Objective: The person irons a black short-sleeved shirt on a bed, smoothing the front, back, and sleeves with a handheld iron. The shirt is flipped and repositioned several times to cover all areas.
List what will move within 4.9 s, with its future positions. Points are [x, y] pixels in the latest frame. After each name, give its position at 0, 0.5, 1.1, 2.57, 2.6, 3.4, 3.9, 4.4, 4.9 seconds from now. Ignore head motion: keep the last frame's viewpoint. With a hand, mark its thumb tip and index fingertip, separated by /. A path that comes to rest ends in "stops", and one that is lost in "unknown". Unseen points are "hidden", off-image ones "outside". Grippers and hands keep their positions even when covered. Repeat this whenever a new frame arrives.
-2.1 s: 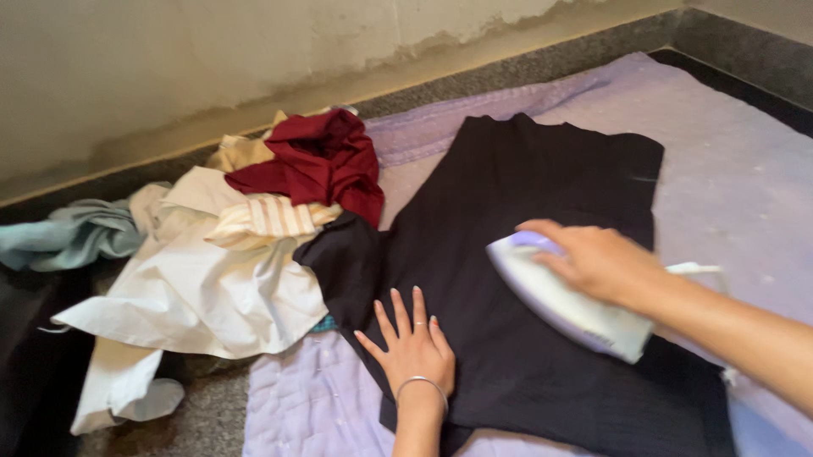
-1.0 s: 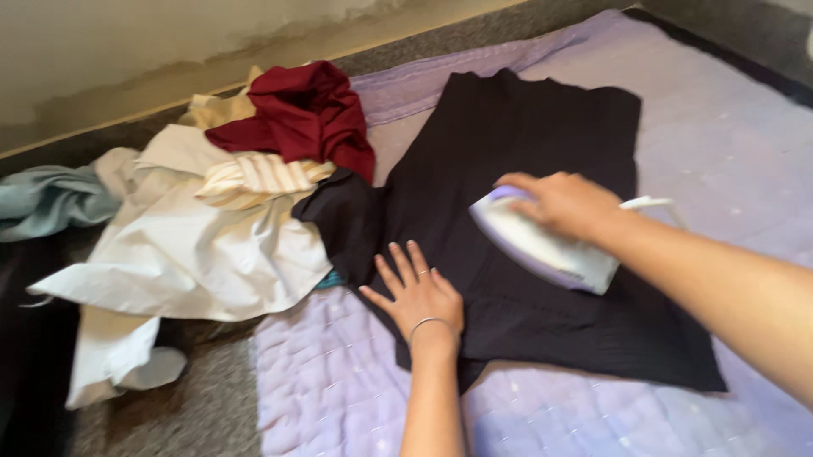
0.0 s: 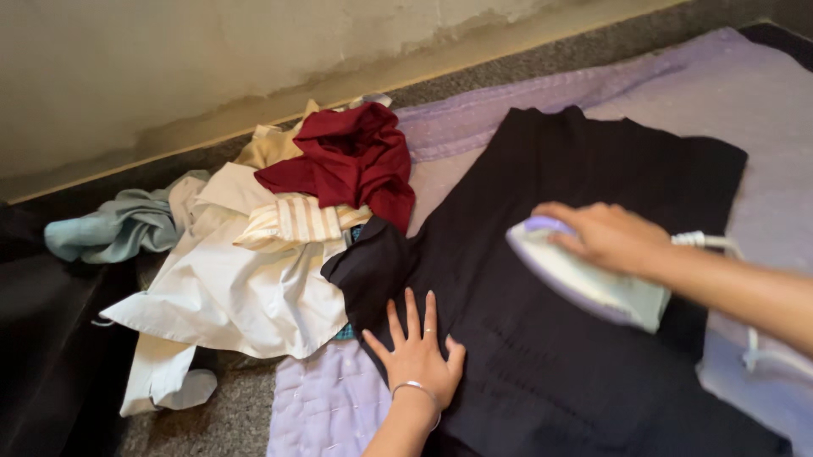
white and purple iron: [591, 274] [595, 301] [624, 313] [704, 200] [708, 198] [601, 280] [639, 199] [604, 301] [648, 195]
left hand: [450, 343]/[426, 288] [445, 313]/[401, 301] [446, 311]/[401, 298] [441, 312]/[399, 296] [441, 311]/[400, 296] [436, 316]/[397, 303] [441, 316]/[400, 301] [466, 288]/[425, 269] [460, 287]/[427, 264]
right hand: [548, 239]/[534, 213] [555, 271]/[531, 243] [578, 287]/[546, 257] [673, 163]/[666, 139] [677, 160]/[671, 137] [603, 221]/[598, 216] [661, 138]/[666, 137] [604, 236]/[601, 225] [676, 139]/[684, 132]

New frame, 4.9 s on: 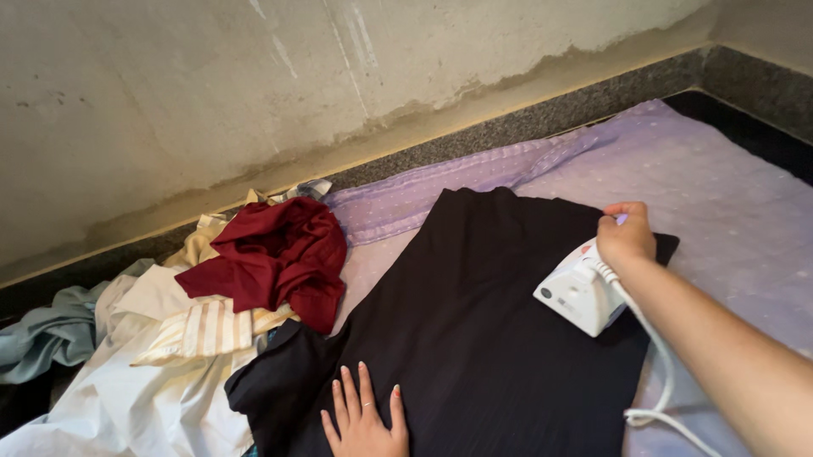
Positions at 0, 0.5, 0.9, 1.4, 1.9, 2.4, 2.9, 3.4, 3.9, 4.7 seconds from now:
white and purple iron: [586, 279] [505, 402] [560, 290] [496, 425] [567, 318] outside [525, 387] outside [562, 284] [511, 402]
left hand: [394, 390]/[358, 366] [393, 393]/[358, 367] [392, 392]/[356, 366] [392, 392]/[359, 360] [389, 395]/[360, 364] [372, 405]/[362, 375] [367, 423]/[356, 388] stops
right hand: [603, 222]/[611, 214] [500, 361]/[497, 343] [564, 227]/[567, 216] [492, 382]/[488, 364] [573, 253]/[581, 240] [477, 408]/[477, 392] [529, 316]/[535, 297] [453, 455]/[461, 411] [570, 276]/[541, 271] [523, 405]/[498, 397]

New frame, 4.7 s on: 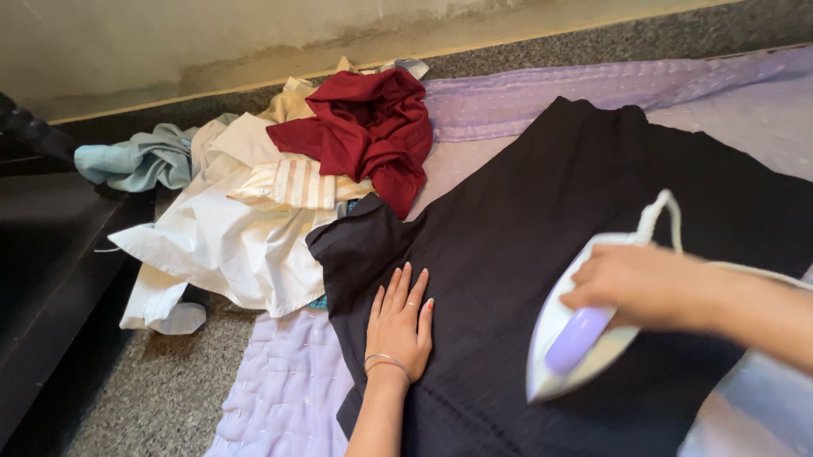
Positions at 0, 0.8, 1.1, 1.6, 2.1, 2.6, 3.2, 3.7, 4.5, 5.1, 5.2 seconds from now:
white and purple iron: [587, 317] [539, 381] [593, 319] [555, 381] [631, 298] [593, 333] [698, 209] [637, 265] [542, 224] [463, 256] [491, 231]
left hand: [429, 302]/[423, 268] [427, 335]/[417, 291] [453, 377]/[444, 319] [439, 361]/[438, 314] [436, 360]/[437, 313] [435, 360]/[437, 313] [418, 366]/[425, 320] [383, 265]/[386, 217] [319, 220]/[308, 217] [381, 264]/[388, 233] [379, 261]/[386, 231]
right hand: [599, 323]/[573, 309] [550, 396]/[520, 368] [584, 342]/[564, 304] [560, 400]/[527, 374] [623, 313]/[603, 269] [574, 354]/[555, 312] [687, 172]/[688, 185] [604, 222]/[614, 237] [531, 239]/[527, 214] [459, 282]/[454, 253] [484, 252]/[479, 220]

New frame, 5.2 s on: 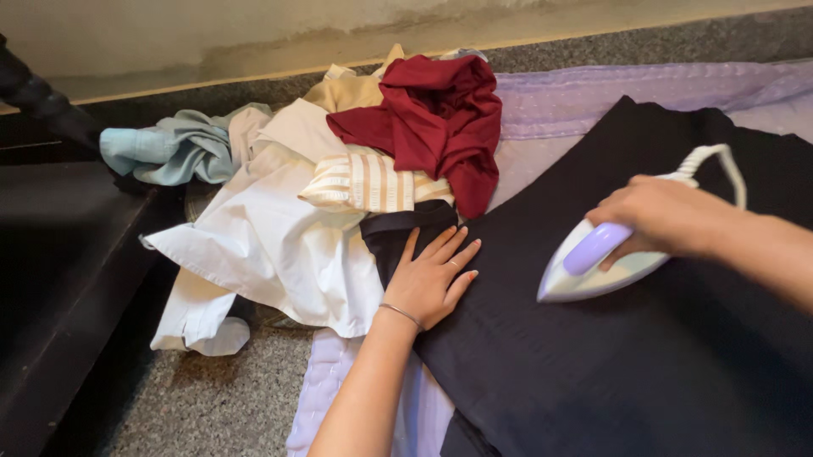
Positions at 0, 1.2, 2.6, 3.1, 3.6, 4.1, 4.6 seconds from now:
white and purple iron: [607, 248] [583, 258] [544, 277] [619, 238] [548, 266] [567, 231] [584, 304]
left hand: [473, 276]/[477, 242] [458, 272]/[466, 237] [454, 271]/[461, 234] [451, 269]/[460, 233] [449, 271]/[458, 234] [445, 269]/[455, 231] [442, 256]/[450, 235]
right hand: [601, 271]/[589, 235] [569, 288]/[557, 248] [542, 302]/[530, 263] [605, 261]/[592, 218] [547, 291]/[531, 257] [555, 252]/[549, 218] [555, 264]/[576, 260]

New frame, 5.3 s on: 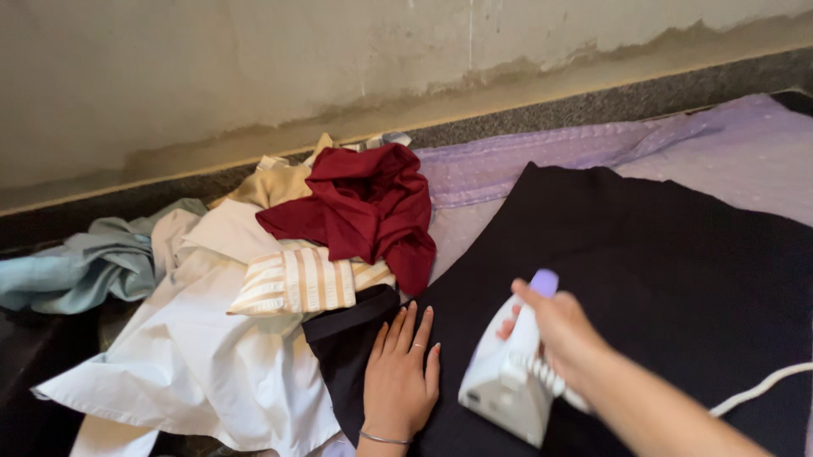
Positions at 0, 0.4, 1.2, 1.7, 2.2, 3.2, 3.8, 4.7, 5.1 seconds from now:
white and purple iron: [511, 362] [542, 283] [568, 254] [510, 345] [545, 284] [548, 286] [548, 232] [557, 226] [545, 293]
left hand: [435, 348]/[427, 308] [431, 348]/[424, 308] [427, 349]/[422, 311] [425, 346]/[422, 309] [427, 335]/[423, 302] [428, 302]/[430, 283] [430, 303]/[431, 285] [448, 305]/[438, 271] [446, 307]/[434, 273]
right hand: [517, 280]/[517, 303] [560, 213]/[556, 232] [589, 194]/[583, 197] [519, 264]/[518, 286] [561, 211]/[556, 228] [524, 226]/[531, 247] [541, 170]/[543, 184] [549, 165]/[549, 180] [524, 227]/[530, 246]

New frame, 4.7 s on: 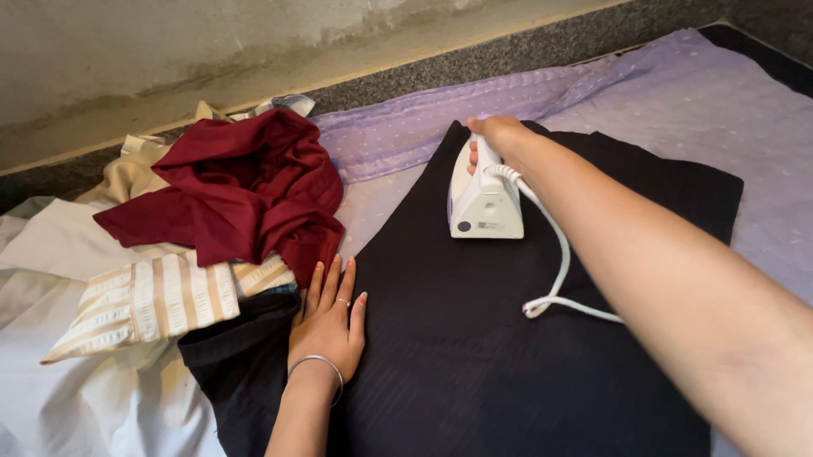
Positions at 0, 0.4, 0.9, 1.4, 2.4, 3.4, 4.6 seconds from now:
white and purple iron: [483, 190] [467, 271] [484, 185] [525, 336] [579, 415] [529, 400] [594, 237]
left hand: [359, 298]/[348, 258] [358, 300]/[344, 261] [356, 304]/[344, 262] [368, 312]/[359, 270] [410, 379]/[358, 337] [381, 344]/[353, 302] [374, 349]/[347, 299]
right hand: [469, 120]/[471, 138] [440, 198]/[448, 218] [482, 112]/[480, 138] [529, 280]/[540, 309] [562, 394]/[578, 389] [513, 398]/[491, 338] [553, 198]/[569, 170]

